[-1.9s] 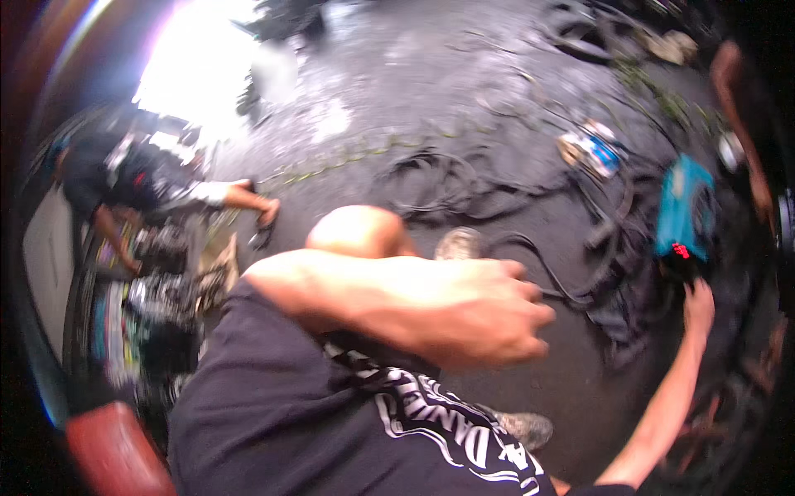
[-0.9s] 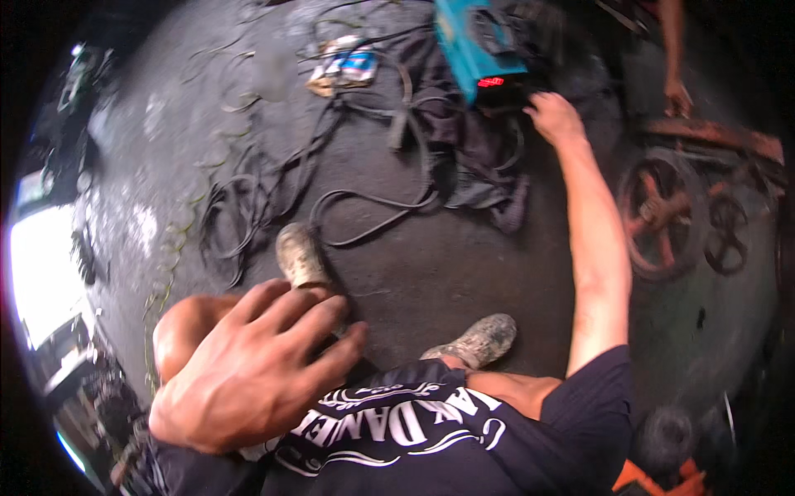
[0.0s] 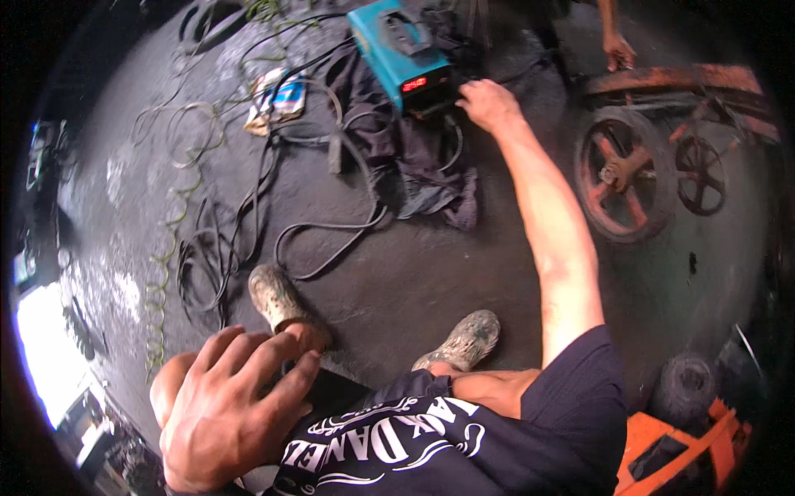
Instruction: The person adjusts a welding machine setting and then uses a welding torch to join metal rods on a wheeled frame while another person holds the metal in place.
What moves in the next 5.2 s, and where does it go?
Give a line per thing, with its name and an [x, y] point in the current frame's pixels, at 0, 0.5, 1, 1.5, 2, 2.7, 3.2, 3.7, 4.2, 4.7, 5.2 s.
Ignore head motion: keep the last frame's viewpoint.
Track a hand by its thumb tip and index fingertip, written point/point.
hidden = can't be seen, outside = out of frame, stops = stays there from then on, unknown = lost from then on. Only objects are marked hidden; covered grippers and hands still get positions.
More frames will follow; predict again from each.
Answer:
black welding ground cable: [487, 89] [490, 87] [494, 86] [486, 84] [476, 81] [502, 85] stops
left hand: [305, 417]/[315, 366] [300, 414]/[315, 361] outside/[329, 488] [293, 483]/[261, 475] [297, 475]/[270, 455] [316, 420]/[333, 348] [321, 425]/[337, 354] [323, 423]/[331, 356] [320, 420]/[336, 347] stops
right hand: [456, 103]/[463, 95] [458, 103]/[465, 96] [459, 103]/[466, 96] [454, 100]/[462, 92] [466, 98]/[471, 84] [474, 101]/[481, 91] stops

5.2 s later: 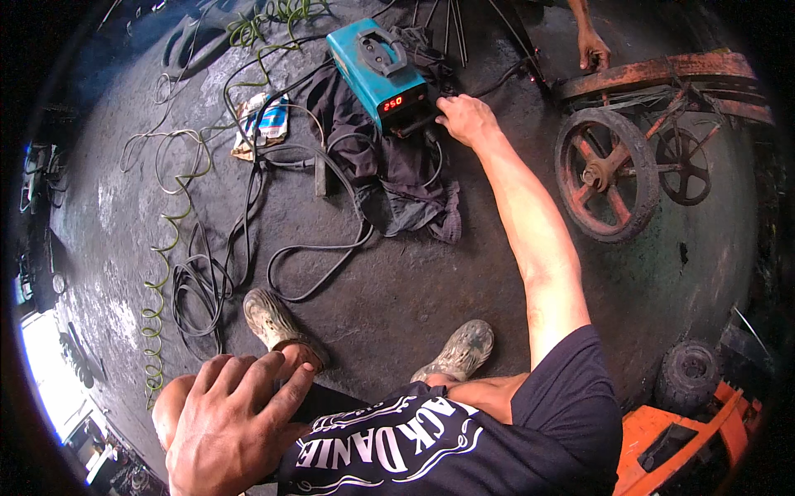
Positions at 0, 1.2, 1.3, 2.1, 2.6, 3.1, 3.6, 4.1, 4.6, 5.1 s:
left hand: [309, 437]/[320, 365] [300, 430]/[306, 369] [298, 429]/[305, 369] [291, 428]/[306, 369] [296, 427]/[304, 369] [312, 434]/[308, 371] [312, 432]/[307, 371] [307, 432]/[307, 371] stops

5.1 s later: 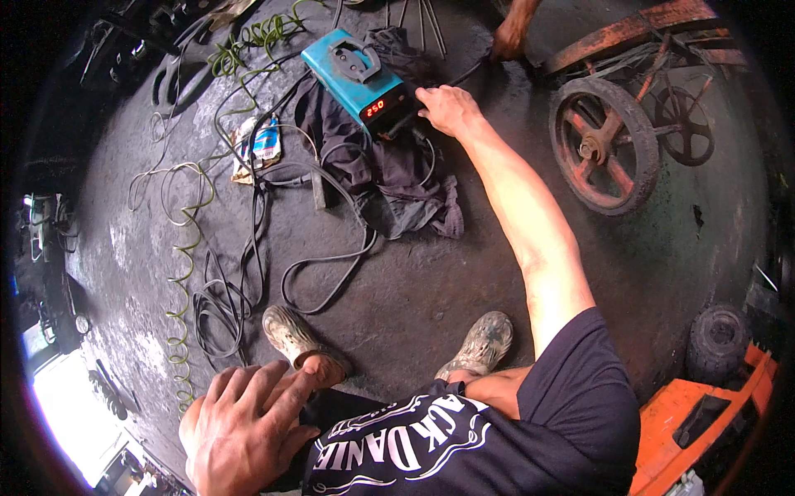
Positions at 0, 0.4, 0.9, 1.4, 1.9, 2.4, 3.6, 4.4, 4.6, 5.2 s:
left hand: [318, 435]/[312, 379] [311, 433]/[304, 375] [303, 429]/[309, 383] [305, 434]/[305, 382] [318, 435]/[315, 377] [307, 429]/[311, 367] [324, 430]/[312, 366] unknown

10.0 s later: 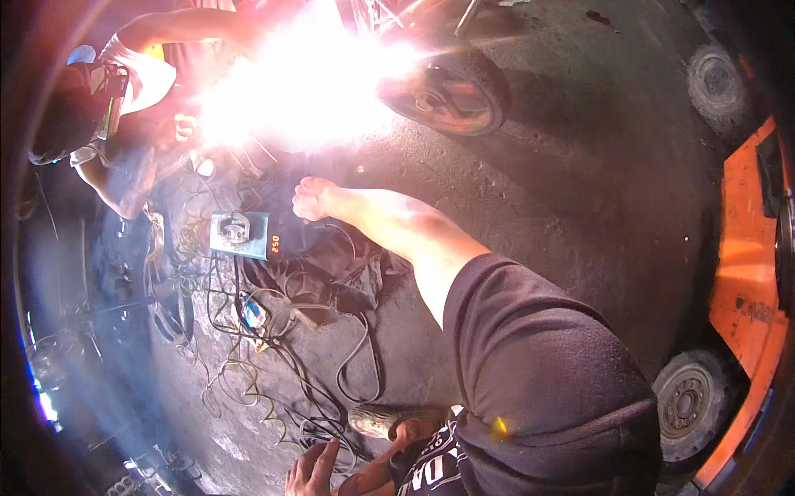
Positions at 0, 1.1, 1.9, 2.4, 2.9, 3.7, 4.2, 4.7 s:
left hand: [356, 477]/[335, 443] [350, 481]/[329, 449] [362, 485]/[332, 449] [355, 484]/[343, 454] [357, 484]/[347, 456] [357, 484]/[329, 448] [362, 485]/[334, 453] [345, 477]/[333, 458]

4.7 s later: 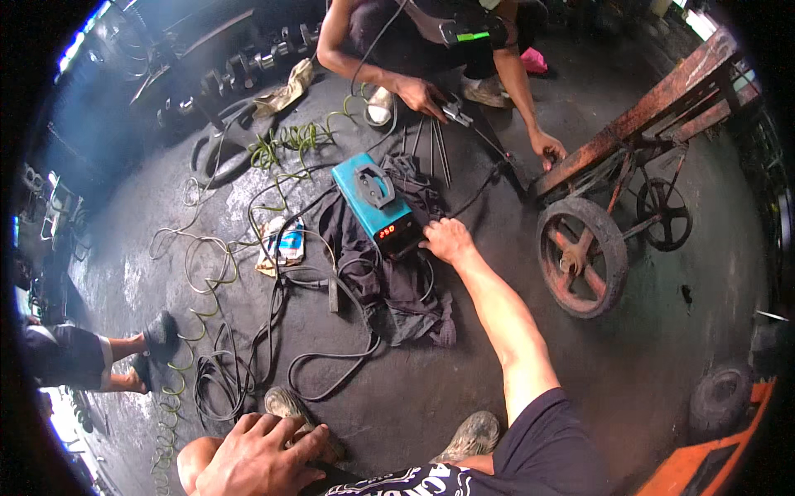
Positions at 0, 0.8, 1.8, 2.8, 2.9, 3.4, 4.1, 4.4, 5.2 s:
left hand: [313, 467]/[315, 442] [326, 477]/[330, 438] stops

